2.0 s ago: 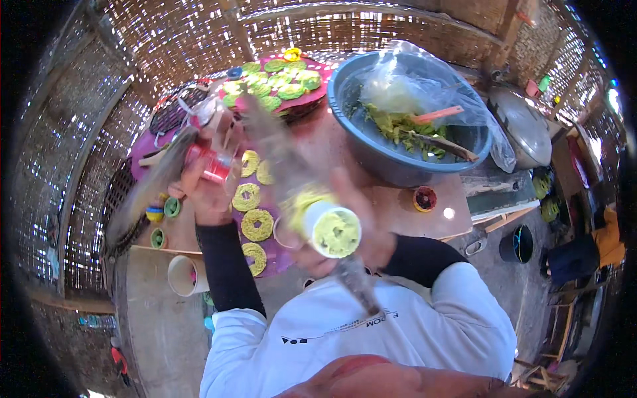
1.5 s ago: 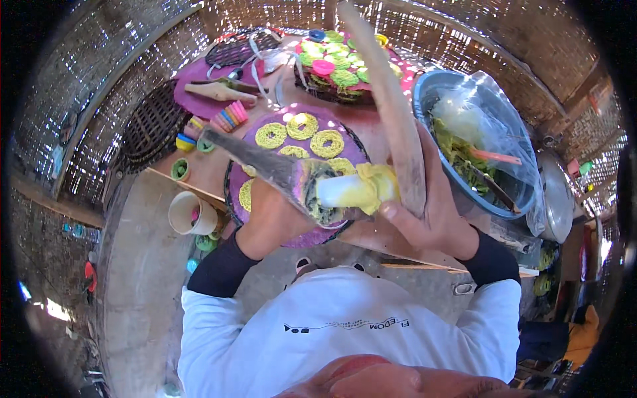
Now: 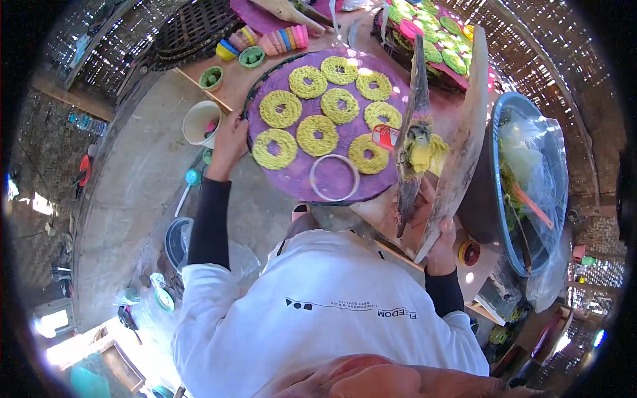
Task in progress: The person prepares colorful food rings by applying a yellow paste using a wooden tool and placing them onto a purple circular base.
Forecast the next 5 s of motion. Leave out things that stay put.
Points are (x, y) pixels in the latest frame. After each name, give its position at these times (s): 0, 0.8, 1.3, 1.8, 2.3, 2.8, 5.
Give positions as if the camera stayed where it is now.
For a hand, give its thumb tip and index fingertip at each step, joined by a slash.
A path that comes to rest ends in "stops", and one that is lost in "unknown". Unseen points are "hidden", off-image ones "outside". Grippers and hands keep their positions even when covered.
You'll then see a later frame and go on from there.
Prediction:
wooden press with red can barrel: (410, 147) (262, 139) (267, 150) (298, 151) (279, 158) (281, 132) (243, 111)
wooden plunger with yellow paste: (460, 154) (303, 111) (291, 132) (324, 132) (298, 141) (317, 117) (239, 84)
white ring mold: (334, 178) (334, 178) (334, 178) (334, 178) (334, 178) (334, 178) (395, 188)
left hand: (245, 123)/(244, 112) (178, 63)/(241, 14) (219, 83)/(241, 72) (247, 90)/(266, 87) (223, 98)/(241, 87) (317, 172)/(318, 115) (257, 117)/(253, 109)
right hand: (445, 221)/(418, 189) (403, 148)/(374, 168) (366, 156)/(357, 176) (385, 152)/(394, 177) (344, 157)/(363, 181) (383, 154)/(373, 167) (409, 191)/(415, 186)

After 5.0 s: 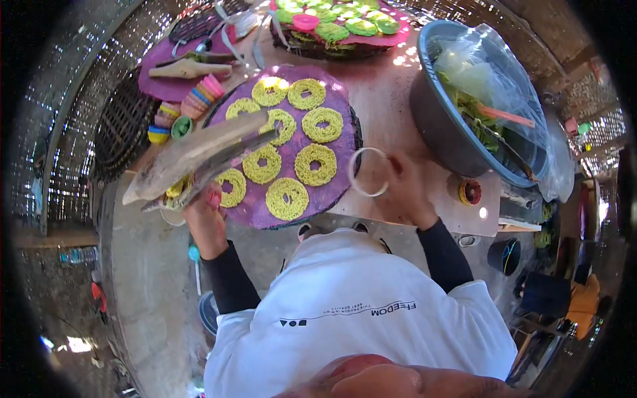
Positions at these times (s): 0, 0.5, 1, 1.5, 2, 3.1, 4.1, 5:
wooden press with red can barrel: (194, 184) (236, 175) (240, 31) (183, 27) (187, 37) stops
wooden plunger with yellow paste: (179, 162) (265, 158) (215, 31) (177, 36) (182, 47) stops
wooden press with metal barrel and green paste: (199, 58) (199, 58) (199, 58) (199, 58) (201, 55) (214, 116) (214, 91) (243, 65)
pale wooden plunger with green paste: (189, 70) (189, 70) (189, 70) (189, 70) (191, 67) (213, 101) (206, 81) (240, 53)
white ring mold: (370, 172) (390, 169) stops
left hand: (210, 182)/(203, 175) (265, 191)/(246, 157) (173, 214)/(178, 216) (146, 199)/(136, 192) (131, 165)/(132, 162) (174, 46)/(184, 58) (168, 31)/(175, 44) (195, 11)/(202, 22)
right hand: (384, 169)/(387, 161) (306, 225)/(295, 200) (235, 66)/(246, 58) (191, 45)/(202, 28) (223, 74)/(233, 51) (261, 125)/(269, 157) (264, 86)/(282, 123) (288, 61)/(309, 102)

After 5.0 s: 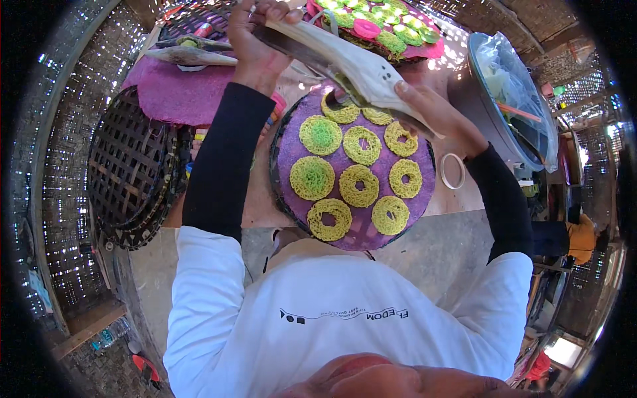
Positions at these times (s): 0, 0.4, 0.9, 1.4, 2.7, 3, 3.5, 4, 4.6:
wooden press with metal barrel and green paste: (343, 85) (350, 88) (373, 73) (387, 89) (396, 231) (351, 299) (399, 368) (497, 336) (537, 241)
pale wooden plunger with green paste: (370, 78) (369, 80) (399, 68) (410, 85) (492, 254) (511, 350) (455, 278) (520, 226) (525, 129)
knife with brown handle: hidden hidden hidden hidden hidden hidden hidden (534, 149) (529, 97)
left hand: (248, 2)/(259, 19) (276, 10)/(283, 24) outside (321, 12)/(326, 24) (393, 204)/(392, 198) (352, 311)/(350, 290) (421, 334)/(411, 341) (523, 283)/(527, 302) (559, 207)/(555, 175)
right hand: (396, 86)/(397, 122) (389, 91)/(397, 123) (413, 81)/(410, 110) (423, 98)/(426, 125) (482, 130)/(470, 100) (498, 320)/(508, 319) (476, 196)/(469, 210) (543, 138)/(542, 130) (513, 115)/(514, 111)

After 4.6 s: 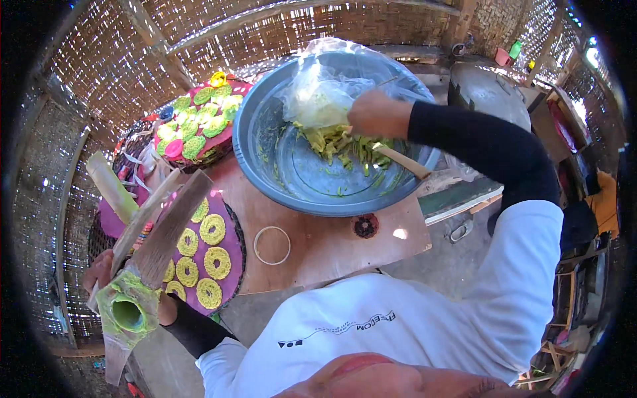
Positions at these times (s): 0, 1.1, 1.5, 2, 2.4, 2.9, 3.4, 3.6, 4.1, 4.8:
wooden press with metal barrel and green paste: (127, 310) (106, 271) (106, 279) (112, 254) (114, 245) (115, 245) (115, 237) (116, 238) (117, 238) (124, 229)
pale wooden plunger with green paste: (136, 221) (125, 197) (122, 206) (135, 186) (138, 180) (144, 177) (143, 173) (141, 174) (142, 175) (152, 164)
long wooden spatula: (401, 159) (401, 159) (401, 159) (400, 132) (385, 112) (394, 124) (391, 122) (392, 135) (397, 134) (397, 133)
pink plastic spatula: hidden (351, 111) (347, 93) stops
knife with brown handle: (378, 90) (305, 90) stops
left hand: (123, 287)/(103, 260) (120, 250)/(93, 225) (116, 250)/(93, 230) (117, 225)/(103, 210) (122, 218)/(108, 200) (130, 215)/(108, 196) (126, 211)/(104, 191) (129, 211)/(103, 189) (128, 213)/(107, 193) (136, 193)/(120, 181)
right hand: (365, 131)/(368, 124) (360, 99)/(364, 99) (362, 137)/(368, 132) (403, 143)/(405, 142) (390, 124)/(392, 123) (394, 139)/(398, 140) (391, 133)/(394, 135) (400, 146)/(402, 147) stops

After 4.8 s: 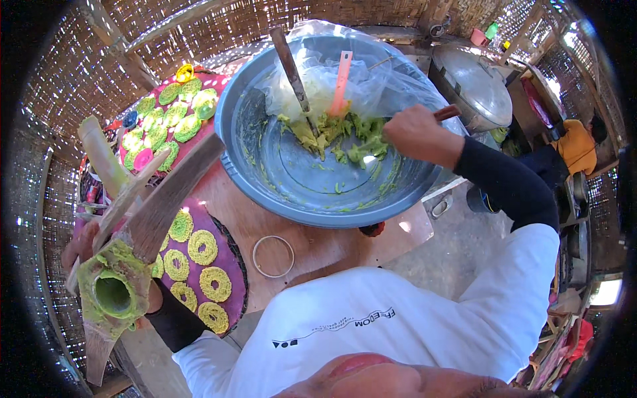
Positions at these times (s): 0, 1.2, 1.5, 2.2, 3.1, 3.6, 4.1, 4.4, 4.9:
wooden press with metal barrel and green paste: (112, 290) (109, 283) (113, 285) (121, 321) (170, 309) (203, 327) (155, 396) outside outside
pale wooden plunger with green paste: (124, 197) (126, 190) (127, 194) (120, 232) (149, 245) (131, 321) outside outside outside
long wooden spatula: (408, 127) (401, 110) (393, 106) (413, 130) (428, 126) (384, 343) outside outside outside
left hand: (113, 239)/(90, 228) (111, 233)/(87, 221) (117, 233)/(91, 224) (119, 263)/(93, 260) (152, 272)/(119, 283) (178, 307)/(144, 315) (157, 392)/(138, 395) (159, 394)/outside (170, 394)/outside
right hand: (401, 136)/(399, 136) (388, 118)/(389, 118) (386, 119)/(388, 119) (407, 142)/(411, 142) (423, 126)/(418, 122) (392, 261)/(370, 243) outside outside outside

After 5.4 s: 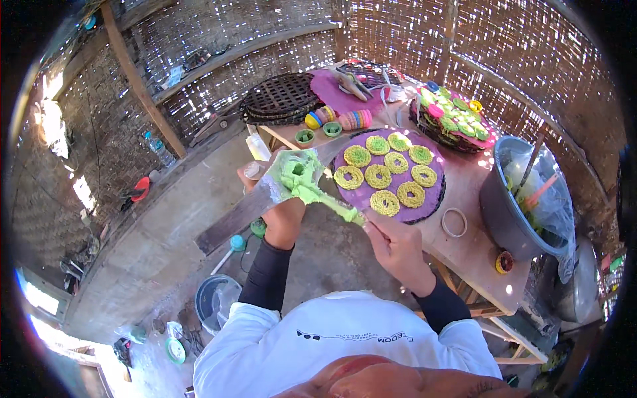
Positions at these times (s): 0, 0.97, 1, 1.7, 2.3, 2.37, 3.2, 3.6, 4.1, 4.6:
wooden press with metal barrel and green paste: (294, 175) (247, 104) (256, 107) (357, 84) (392, 113) (375, 109) (342, 135) (361, 161) (369, 160) (357, 151)
pale wooden plunger with green paste: (257, 159) (319, 119) (328, 121) (418, 123) (393, 80) (391, 81) (453, 161) (412, 145) (402, 155) (380, 137)
long wooden spatula: (358, 217) (559, 233) (558, 230) (555, 236) (555, 236) (555, 236) (555, 236) (555, 236) (555, 236) hidden
left hand: (306, 172)/(285, 157) (265, 113)/(255, 88) (274, 108)/(270, 82) (375, 103)/(378, 79) (401, 116)/(395, 92) (385, 110)/(380, 87) (351, 145)/(347, 124) (365, 173)/(369, 156) (363, 177)/(370, 158) (313, 93)/(345, 82)
right hand: (370, 225)/(369, 212) (558, 229)/(559, 230) (558, 225)/(559, 226) (513, 179)/(515, 170) (415, 125)/(421, 109) (436, 128)/(443, 111) (449, 157)/(436, 161) (392, 167)/(422, 129) (404, 182)/(393, 191) (407, 158)/(398, 188)

